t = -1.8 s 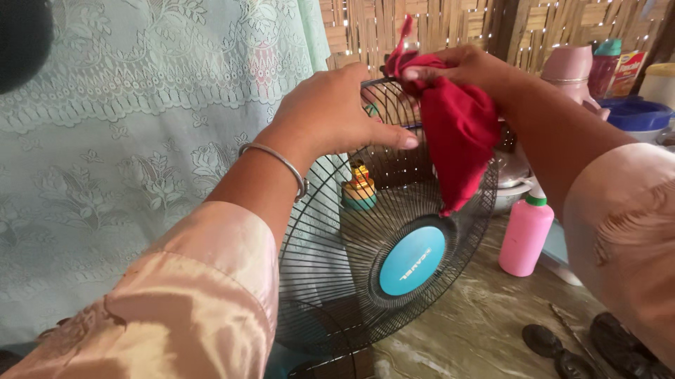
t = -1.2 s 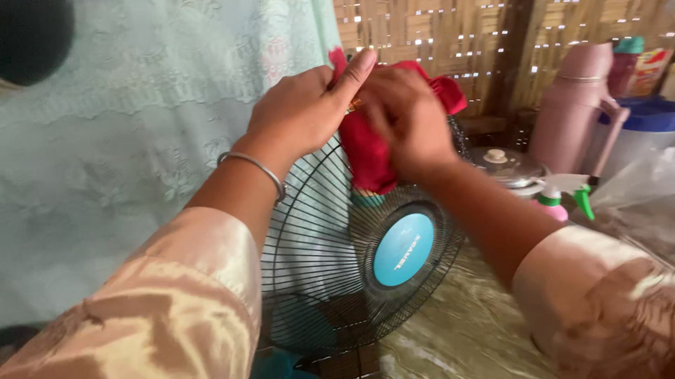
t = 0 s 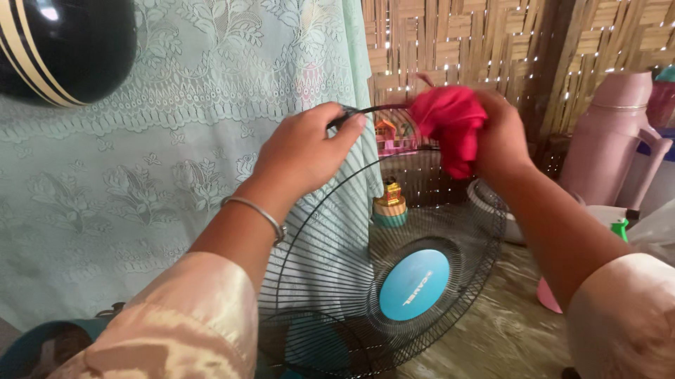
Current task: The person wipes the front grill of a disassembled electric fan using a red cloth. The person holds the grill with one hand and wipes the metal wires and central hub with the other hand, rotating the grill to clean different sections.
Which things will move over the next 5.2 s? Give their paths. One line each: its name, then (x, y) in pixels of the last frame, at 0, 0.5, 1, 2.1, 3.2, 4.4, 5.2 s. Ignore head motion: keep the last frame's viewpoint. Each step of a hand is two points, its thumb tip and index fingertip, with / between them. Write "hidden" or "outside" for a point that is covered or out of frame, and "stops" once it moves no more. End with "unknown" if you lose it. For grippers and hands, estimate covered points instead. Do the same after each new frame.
black wire fan grill with blue hub: (382, 253) (370, 253) (360, 261) (298, 270) (307, 244) (398, 226) (425, 251)
red cloth: (451, 124) (528, 184) (471, 167) (406, 140) (387, 60) (489, 143) (458, 144)
left hand: (361, 121)/(346, 127) (327, 132)/(315, 139) (282, 144)/(258, 110) (302, 146)/(269, 169) (239, 153)/(237, 198) (317, 114)/(284, 82) (451, 177)/(397, 107)
right hand: (475, 100)/(456, 90) (535, 190)/(522, 176) (472, 149)/(460, 153) (418, 139)/(418, 115) (376, 97)/(375, 80) (465, 66)/(472, 101) (402, 81)/(414, 106)

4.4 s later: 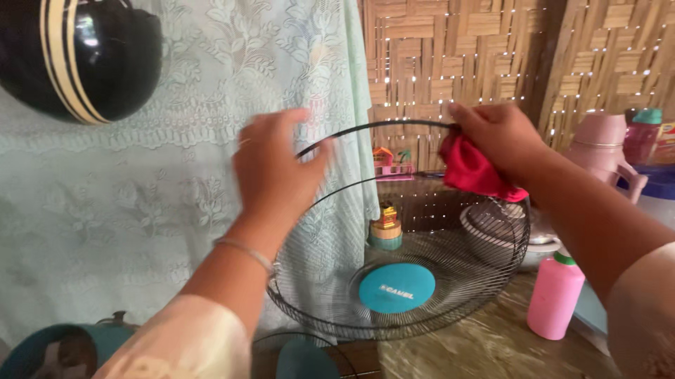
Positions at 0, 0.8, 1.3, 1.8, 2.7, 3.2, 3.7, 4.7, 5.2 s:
black wire fan grill with blue hub: (395, 242) (419, 263) (409, 254) (392, 254) (379, 250) (396, 250) (379, 252) (371, 233) (407, 329)
red cloth: (475, 171) (448, 171) (435, 130) (464, 210) (434, 238) (466, 183) (458, 263) (511, 263) (486, 278)
left hand: (331, 141)/(304, 115) (441, 197)/(396, 138) (433, 183)/(382, 141) (417, 166)/(367, 144) (396, 160)/(356, 147) (403, 166)/(362, 147) (389, 162)/(348, 147) (256, 188)/(264, 186) (299, 289)/(305, 289)
right hand: (453, 107)/(460, 135) (401, 117)/(411, 138) (443, 122)/(441, 98) (469, 242)/(469, 209) (429, 293)/(426, 260) (481, 181)/(477, 176) (440, 288)/(457, 261) (522, 270)/(529, 258) (500, 273)/(521, 253)

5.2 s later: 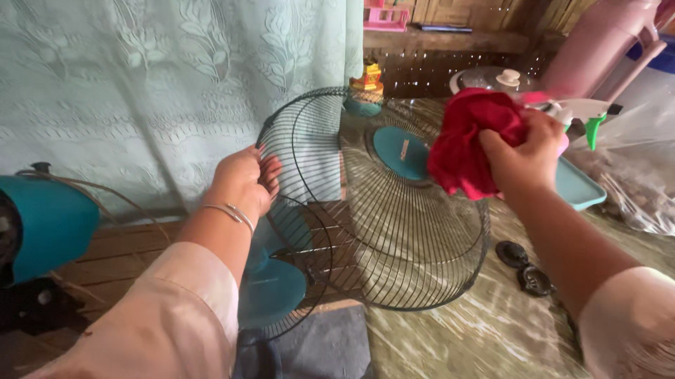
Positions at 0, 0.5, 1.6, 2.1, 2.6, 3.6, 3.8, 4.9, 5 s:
black wire fan grill with blue hub: (374, 195) (373, 199) (399, 170) (400, 173) (400, 165) (388, 180) (385, 180) (388, 169) (389, 166)
red cloth: (472, 142) (433, 166) (471, 143) (440, 159) (452, 155) (414, 152) (460, 156) (445, 154) (467, 172)
left hand: (255, 151)/(262, 151) (274, 144)/(278, 156) (357, 92)/(318, 96) (348, 94)/(322, 93) (358, 91)/(289, 70) (334, 102)/(277, 97) (333, 104)/(283, 97) (334, 117)/(293, 116) (341, 117)/(293, 110)
right hand: (490, 136)/(523, 112) (442, 175)/(444, 140) (474, 162)/(474, 152) (449, 185)/(452, 169) (447, 198)/(451, 176) (412, 204)/(413, 165) (457, 179)/(453, 156) (448, 187)/(443, 155) (471, 186)/(470, 169)

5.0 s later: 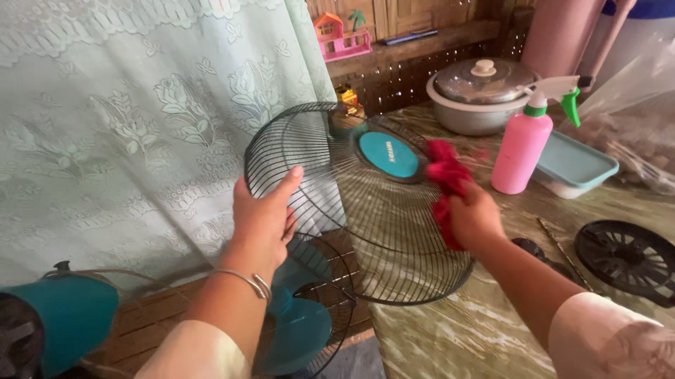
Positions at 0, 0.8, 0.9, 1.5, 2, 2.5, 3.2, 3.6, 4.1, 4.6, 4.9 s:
black wire fan grill with blue hub: (361, 202) (350, 184) (350, 180) (346, 173) (340, 176) (337, 177) (344, 184) (346, 173) (340, 183) (351, 186) (346, 195)
red cloth: (447, 184) (334, 45) (399, 99) (417, 40) (441, 98) (442, 152) (418, 142) (432, 141) (422, 149) (456, 189) (392, 160)
left hand: (301, 171)/(262, 170) (266, 2)/(285, 39) (265, 15)/(272, 50) (303, 85)/(249, 40) (276, 99)/(253, 67) (267, 98)/(256, 79) (275, 102)/(231, 85) (279, 100)/(256, 84) (282, 101)/(227, 84) (291, 91)/(230, 79) (288, 91)/(251, 91)
right hand: (454, 198)/(450, 181) (358, 117)/(338, 54) (398, 171)/(387, 117) (424, 74)/(407, 20) (430, 74)/(447, 55) (427, 186)/(448, 161) (397, 170)/(417, 139) (430, 116)/(427, 127) (400, 171)/(424, 144) (446, 195)/(454, 185) (381, 201)/(387, 167)

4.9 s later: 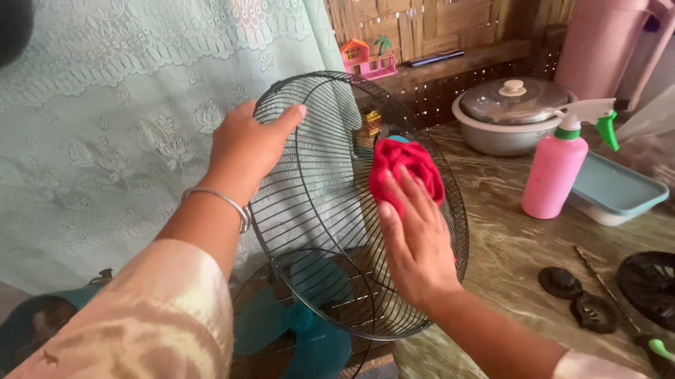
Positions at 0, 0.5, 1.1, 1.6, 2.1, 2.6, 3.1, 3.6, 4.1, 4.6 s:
black wire fan grill with blue hub: (359, 205) (359, 201) (355, 197) (346, 185) (358, 178) (335, 219) (334, 177) (336, 174) (342, 175) (342, 171)
red cloth: (405, 173) (474, 256) (350, 251) (459, 230) (425, 189) (346, 137) (368, 141) (373, 129) (372, 77) (390, 122)
left hand: (304, 107)/(272, 108) (279, 128)/(283, 119) (261, 119)/(301, 113) (274, 127)/(302, 123) (312, 128)/(346, 118) (320, 49)/(352, 54) outside/(297, 42) outside/(291, 73) outside/(298, 63) (312, 42)/(286, 46)
right hand: (393, 212)/(400, 179) (473, 258)/(470, 245) (339, 319)/(359, 240) (444, 241)/(452, 226) (426, 205)/(426, 164) (333, 166)/(342, 80) (352, 154)/(359, 85) (356, 150)/(358, 90) (328, 57)/(329, 14) (376, 152)/(373, 106)

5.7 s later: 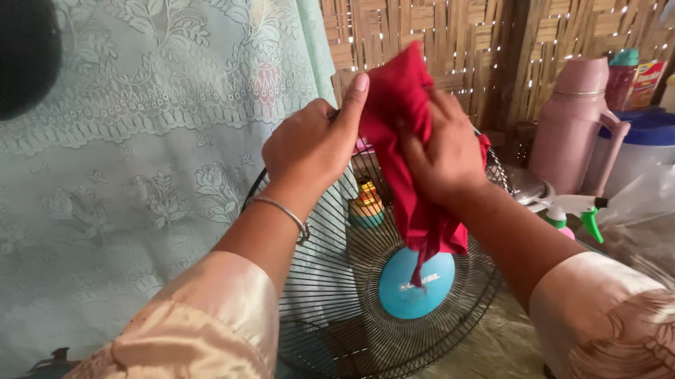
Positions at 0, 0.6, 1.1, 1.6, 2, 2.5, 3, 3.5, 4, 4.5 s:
black wire fan grill with blue hub: (380, 258) (380, 245) (370, 243) (374, 246) (381, 244) (384, 256) (377, 255) (372, 253) (381, 252) (389, 260)
red cloth: (411, 158) (488, 210) (431, 260) (457, 235) (446, 263) (479, 242) (437, 202) (432, 218) (414, 259) (382, 224)
left hand: (360, 83)/(334, 138) (351, 118)/(323, 138) (352, 116)/(328, 136) (365, 116)/(333, 132) (365, 114)/(334, 133) (355, 117)/(321, 130) (418, 135)/(334, 128) (402, 148)/(336, 120) (387, 119)/(344, 134) (395, 107)/(341, 136)
right hand: (406, 135)/(409, 106) (490, 170)/(507, 147) (385, 241)/(389, 190) (440, 120)/(458, 85) (435, 240)/(447, 196) (458, 150)/(454, 170) (470, 47)/(443, 53) (431, 106)/(435, 78) (410, 195)/(414, 154) (377, 173)/(403, 119)

